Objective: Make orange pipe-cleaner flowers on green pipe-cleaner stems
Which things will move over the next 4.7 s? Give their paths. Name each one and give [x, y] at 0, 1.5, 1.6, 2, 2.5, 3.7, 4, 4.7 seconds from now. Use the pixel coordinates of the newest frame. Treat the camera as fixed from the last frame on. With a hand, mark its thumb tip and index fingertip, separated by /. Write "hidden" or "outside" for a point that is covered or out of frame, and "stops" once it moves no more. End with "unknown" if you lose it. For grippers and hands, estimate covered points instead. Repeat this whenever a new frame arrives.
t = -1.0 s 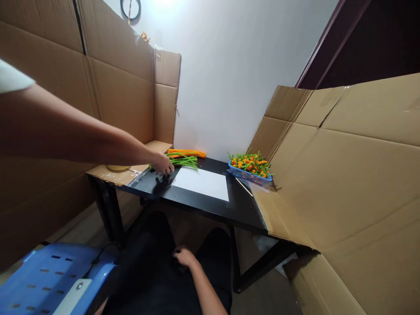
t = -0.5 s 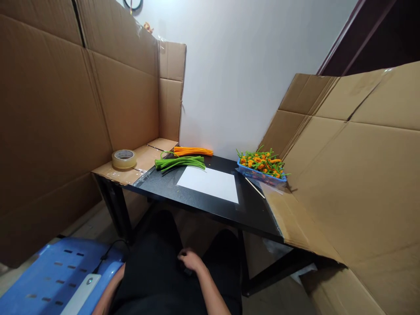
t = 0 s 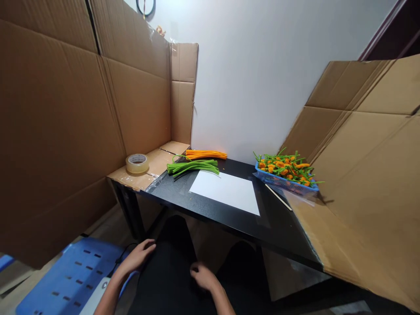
single green pipe cleaner: hidden [194, 158] [194, 159] [191, 158] [188, 158] [202, 149] [197, 154] [196, 156]
left hand: [160, 242]/[158, 239] [183, 156]/[187, 155] [184, 157]/[187, 157] [182, 160]/[183, 158] [182, 168]/[183, 163] [188, 156]/[185, 153] [186, 153]/[187, 154] [187, 158]/[186, 158]

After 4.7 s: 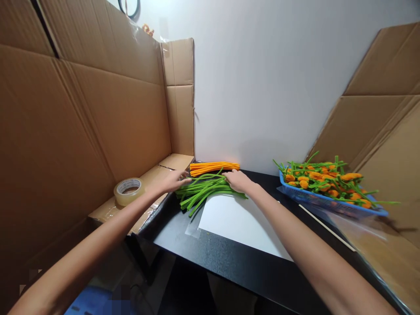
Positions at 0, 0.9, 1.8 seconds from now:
left hand: [191, 180]/[190, 178] [197, 192]/[188, 190] [200, 195]/[199, 183]
right hand: [229, 178]/[224, 176] [212, 192]/[216, 184] [224, 180]/[222, 183]

